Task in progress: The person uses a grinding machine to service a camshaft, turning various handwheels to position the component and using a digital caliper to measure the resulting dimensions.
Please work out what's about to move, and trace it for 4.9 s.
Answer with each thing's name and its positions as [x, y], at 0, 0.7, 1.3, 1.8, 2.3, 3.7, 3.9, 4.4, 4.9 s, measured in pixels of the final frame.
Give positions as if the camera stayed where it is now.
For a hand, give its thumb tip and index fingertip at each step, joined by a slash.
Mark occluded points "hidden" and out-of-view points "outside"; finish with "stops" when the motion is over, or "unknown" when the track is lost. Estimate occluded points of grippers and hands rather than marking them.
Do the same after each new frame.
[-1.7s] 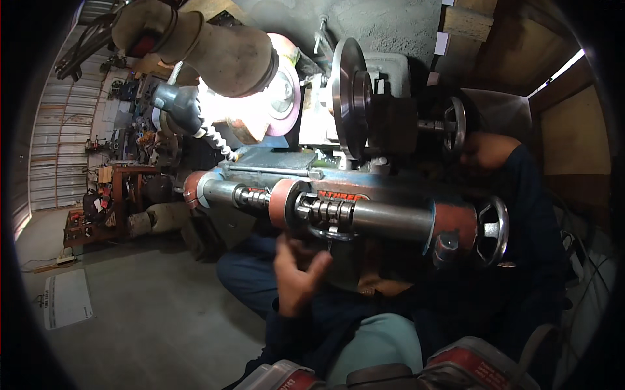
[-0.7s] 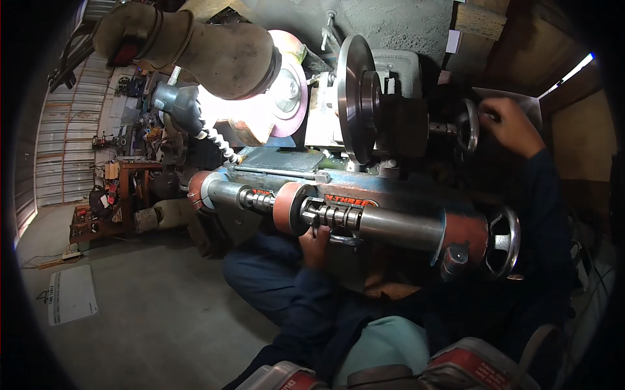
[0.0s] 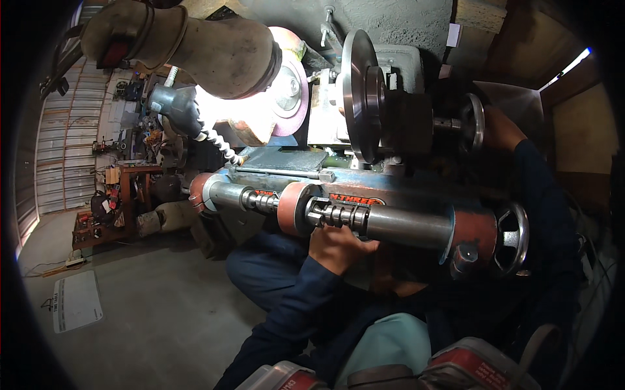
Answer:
left hand: [375, 237]/[358, 212] [363, 246]/[360, 214] [352, 239]/[347, 212] [360, 247]/[356, 216] [339, 237]/[339, 204] [333, 245]/[345, 209] [338, 244]/[344, 210] [350, 246]/[356, 209] [347, 241]/[341, 208]
right hand: [476, 128]/[475, 119] [478, 107]/[475, 103] [487, 113]/[484, 110] [480, 158]/[477, 162] [480, 108]/[478, 102] [487, 166]/[486, 153] [485, 138]/[480, 129] [473, 121]/[470, 112] [492, 103]/[487, 87]

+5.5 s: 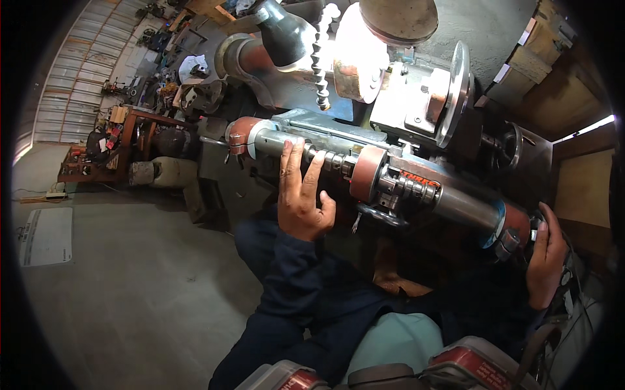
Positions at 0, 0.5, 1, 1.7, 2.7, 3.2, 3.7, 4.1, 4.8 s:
right hand: [547, 223]/[545, 205] [543, 248]/[549, 225] [549, 215]/[543, 204] [544, 225]/[539, 210] [544, 217]/[538, 206] [547, 216]/[542, 204] [553, 254]/[560, 227] [545, 249]/[551, 225] [515, 264]/[528, 260]

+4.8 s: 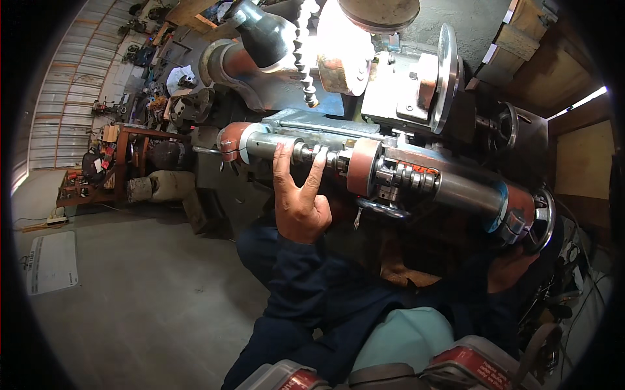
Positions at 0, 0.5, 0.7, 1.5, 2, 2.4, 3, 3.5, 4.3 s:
right hand: [522, 244]/[535, 239] [523, 244]/[530, 233] [589, 201]/[591, 193] [504, 161]/[499, 161] [504, 146]/[502, 146] [513, 164]/[511, 155] [506, 125]/[502, 121] [509, 124]/[506, 114] [519, 115]/[516, 112]

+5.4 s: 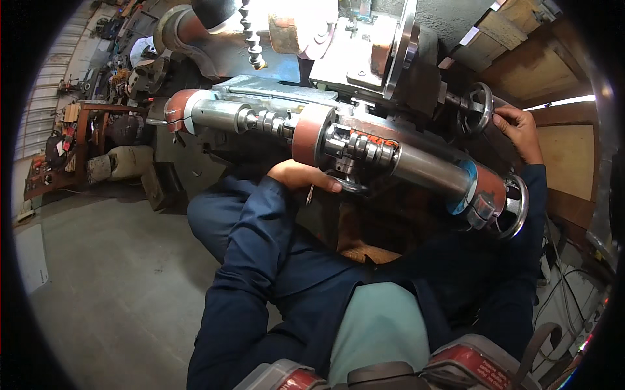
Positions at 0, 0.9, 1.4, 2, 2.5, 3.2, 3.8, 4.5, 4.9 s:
chrome cross-feed handwheel with tapered handle: [347, 185] [346, 182] [338, 179] [339, 173] [331, 180] stops
large chrome spoked spindle handwheel: [512, 207] [512, 207] [512, 207] [505, 210] [514, 226] [525, 191] [529, 172] [536, 176] [536, 176]
steel camshaft: [365, 148] [365, 148] [365, 148] [365, 148] [367, 148] [378, 121] [382, 102] [377, 108] [377, 108]
rocking grinder carriage with steel cylinders and red collars: [431, 173] [431, 173] [431, 173] [431, 173] [436, 168] [446, 148] [457, 130] [423, 100] [363, 73]
left hand: [335, 190]/[347, 161] [338, 197]/[334, 178] [362, 192]/[368, 197] [353, 194]/[355, 197] [281, 183]/[281, 181] [198, 64]/[197, 53] [213, 38]/[209, 30] [205, 43]/[205, 33] [156, 86]/[151, 84]
right hand: [494, 119]/[494, 115] [497, 121]/[495, 113] [538, 154]/[521, 136] [514, 186]/[513, 162] [511, 213]/[532, 188] [533, 161]/[537, 147] [540, 158]/[549, 147] [542, 272]/[549, 266] [529, 348]/[531, 346]

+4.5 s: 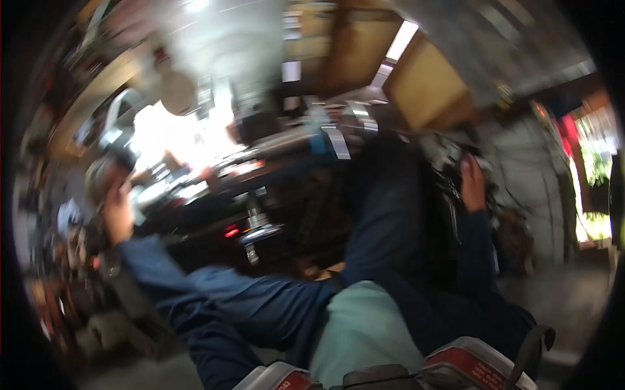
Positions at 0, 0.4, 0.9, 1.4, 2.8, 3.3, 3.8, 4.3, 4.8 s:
rocking grinder carriage with steel cylinders and red collars: [285, 144] [237, 155] [206, 157] [279, 147] [297, 179] stops
white cloth rag: hidden [451, 157] [432, 147] [459, 151] [433, 136] [226, 145] [243, 152] stops
large steel disc with hub: [232, 118] [232, 118] [232, 118] [232, 118] [232, 118] [232, 118] [260, 121] stops
left hand: [125, 190]/[121, 183] [107, 235]/[102, 236] [106, 219]/[101, 217] [121, 194]/[117, 200] [154, 230]/[137, 226] [219, 150]/[208, 153] [247, 151]/[244, 138] [252, 151]/[252, 141] [241, 151]/[250, 142]
right hand: [465, 164]/[469, 156] [527, 211]/[528, 208] [431, 160]/[436, 163] [475, 144]/[472, 145] [456, 139]/[451, 136] [270, 99]/[262, 98] [256, 95]/[249, 111] [255, 106]/[248, 110] [256, 104]/[247, 116]

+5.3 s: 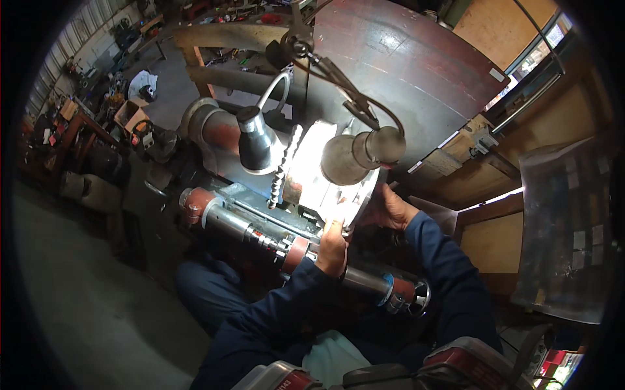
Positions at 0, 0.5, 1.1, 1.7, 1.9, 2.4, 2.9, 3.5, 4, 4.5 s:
white cloth rag: [336, 216] [336, 213] [336, 211] [340, 210] [339, 210] [335, 210] [335, 212] [350, 229] [484, 319] [466, 358]
left hand: [341, 218]/[350, 212] [335, 216]/[346, 212] [331, 217]/[342, 209] [332, 216]/[344, 205] [329, 215]/[340, 206] [328, 215]/[340, 206] [327, 214]/[340, 205] [331, 213]/[345, 202] [373, 383]/[409, 359] [203, 198]/[202, 186]
right hand: [383, 184]/[359, 185] [375, 183]/[356, 189] [376, 183]/[350, 193] [373, 188]/[360, 186] [356, 213]/[371, 178] [358, 209]/[370, 178] [358, 209]/[371, 179] [378, 229]/[391, 190] [491, 323]/[501, 321] [433, 315]/[460, 303]

